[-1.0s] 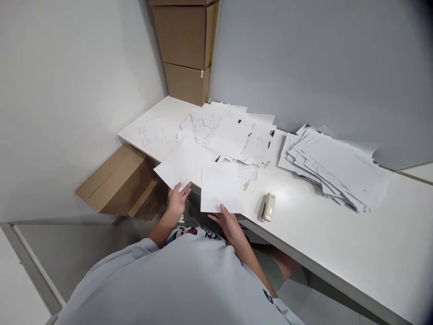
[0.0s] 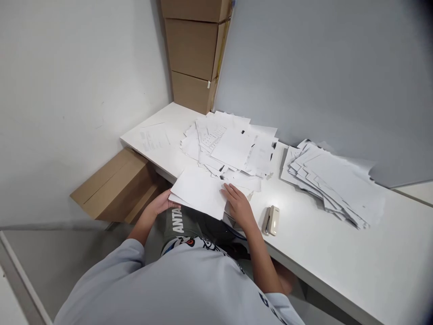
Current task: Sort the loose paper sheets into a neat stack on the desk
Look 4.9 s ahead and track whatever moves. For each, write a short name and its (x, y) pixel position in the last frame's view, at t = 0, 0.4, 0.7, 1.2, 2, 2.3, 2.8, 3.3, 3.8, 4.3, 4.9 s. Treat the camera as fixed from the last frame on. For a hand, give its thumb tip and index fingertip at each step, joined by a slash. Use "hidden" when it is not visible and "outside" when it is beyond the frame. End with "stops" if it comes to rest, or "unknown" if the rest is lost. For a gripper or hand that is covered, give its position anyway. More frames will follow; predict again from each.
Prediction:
blank white paper sheets: (200, 192) (199, 192) (205, 190) (222, 186) (225, 187) (229, 184) (266, 258) (294, 268) (295, 266) (293, 259) (296, 262)
left hand: (179, 190)/(182, 195) (179, 181)/(183, 188) (189, 193)/(189, 192) (211, 185)/(211, 180) (205, 179)/(205, 174) (209, 181)/(209, 174) (227, 206)/(225, 188) (220, 202)/(229, 190) (223, 204)/(233, 190) (223, 203)/(233, 190) (227, 209)/(240, 193)
right hand: (233, 202)/(220, 190) (231, 203)/(223, 190) (229, 199)/(238, 189) (244, 195)/(252, 185) (246, 198)/(247, 190) (248, 200)/(245, 196) (290, 285)/(286, 277) (322, 299)/(318, 287) (321, 292)/(317, 282) (320, 287)/(317, 278) (323, 289)/(319, 283)

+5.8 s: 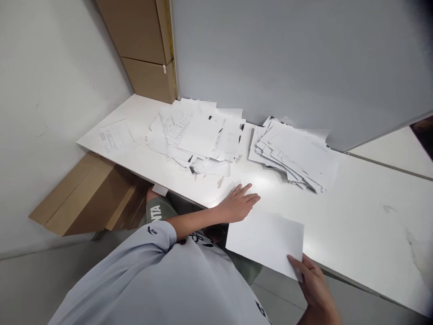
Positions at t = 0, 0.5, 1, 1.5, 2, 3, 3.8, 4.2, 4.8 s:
blank white paper sheets: (266, 241) (339, 234) (304, 157) stops
paper sheets printed with tables: (201, 135) (201, 135) (201, 135) (210, 147) (213, 148) (214, 152) (216, 154) (215, 148) (218, 153)
left hand: (250, 206)/(261, 198) (248, 205)/(256, 203) (218, 170)/(222, 164) (193, 160)/(199, 151) (197, 162)/(204, 158) (198, 167)/(206, 158) (197, 168)/(205, 163) (196, 163)/(203, 162) (202, 168)/(208, 163)
right hand: (288, 255)/(285, 253) (341, 262)/(347, 257) (312, 169)/(318, 163) (323, 208)/(336, 205) (314, 205)/(321, 200) (316, 205)/(317, 200) stops

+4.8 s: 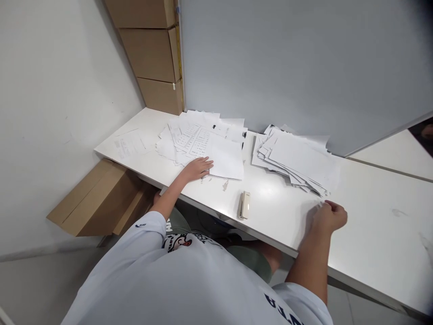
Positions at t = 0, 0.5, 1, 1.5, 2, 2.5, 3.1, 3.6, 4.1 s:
paper sheets printed with tables: (223, 158) (223, 157) (202, 177) (194, 195) (199, 192) (202, 184) (241, 224) (270, 253) (272, 247)
left hand: (208, 172)/(214, 167) (209, 169)/(212, 170) (172, 184)/(174, 189) (174, 203)/(175, 201) (176, 194)/(175, 196) (177, 172)/(177, 171) (183, 178)/(183, 178) (261, 211)/(266, 208) (257, 204)/(262, 203)
right hand: (323, 207)/(323, 202) (324, 206)/(323, 203) (281, 207)/(278, 202) (212, 214)/(207, 218) (221, 211)/(220, 208) (225, 197)/(224, 196) (262, 230)/(262, 230) (293, 266)/(292, 262) (294, 254)/(293, 250)

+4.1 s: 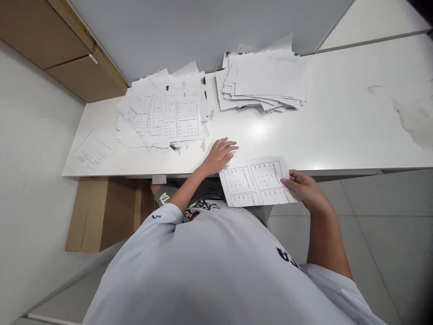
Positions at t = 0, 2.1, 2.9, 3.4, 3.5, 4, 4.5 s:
paper sheets printed with tables: (258, 183) (255, 78) stops
paper sheets printed with tables: (176, 118) (174, 127) (183, 125) (186, 127) (190, 128) (195, 134) (187, 150)
left hand: (233, 153)/(239, 149) (161, 129)/(151, 127) (183, 132)/(170, 123) (182, 134)/(173, 122) (182, 134)/(177, 123) (196, 155)/(190, 135) (162, 157)/(167, 153)
right hand: (279, 179)/(279, 176) (288, 137)/(285, 137) (287, 139)/(290, 135) (214, 140)/(214, 134) (206, 140)/(208, 134) (191, 152)/(191, 140) (197, 161)/(201, 146)

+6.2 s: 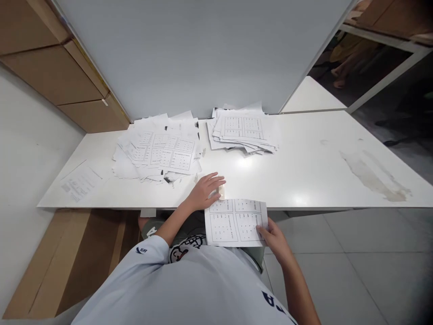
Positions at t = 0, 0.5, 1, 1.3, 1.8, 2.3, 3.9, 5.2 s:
paper sheets printed with tables: (236, 223) (248, 220) (255, 222) (249, 227) (242, 221) (255, 218) (246, 131) (246, 131)
paper sheets printed with tables: (174, 153) (174, 153) (174, 153) (174, 153) (174, 153) (174, 153) (176, 161) (186, 166)
left hand: (221, 195)/(226, 184) (226, 195)/(227, 184) (223, 186)/(225, 177) (223, 185)/(225, 176) (220, 182)/(224, 176) (231, 194)/(231, 177) (183, 180)/(176, 165) (176, 184)/(188, 179)
right hand: (255, 225)/(255, 217) (271, 222)/(270, 214) (281, 223)/(280, 217) (275, 228)/(273, 220) (264, 220)/(263, 212) (279, 223)/(280, 213) (272, 173)/(282, 164) (193, 223)/(192, 223)

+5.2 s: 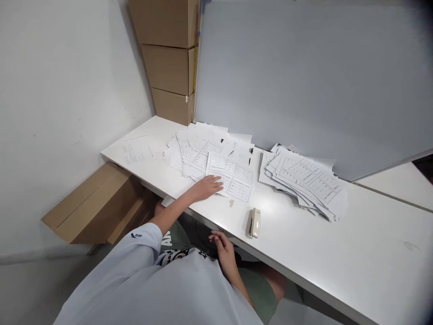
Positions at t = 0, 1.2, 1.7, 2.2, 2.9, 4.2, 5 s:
paper sheets printed with tables: (229, 178) (218, 198) (219, 212) (267, 268) (277, 260) (320, 182) (313, 182)
left hand: (213, 189)/(226, 190) (193, 184)/(192, 174) (192, 196)/(192, 186) (223, 210)/(235, 207) (256, 232)/(266, 218) (259, 236)/(265, 215) (206, 177)/(216, 172)
right hand: (215, 235)/(211, 233) (238, 221)/(235, 209) (238, 223)/(233, 220) (295, 290)/(297, 275) (309, 282)/(312, 272) (335, 197)/(344, 198) (331, 259)/(332, 253)

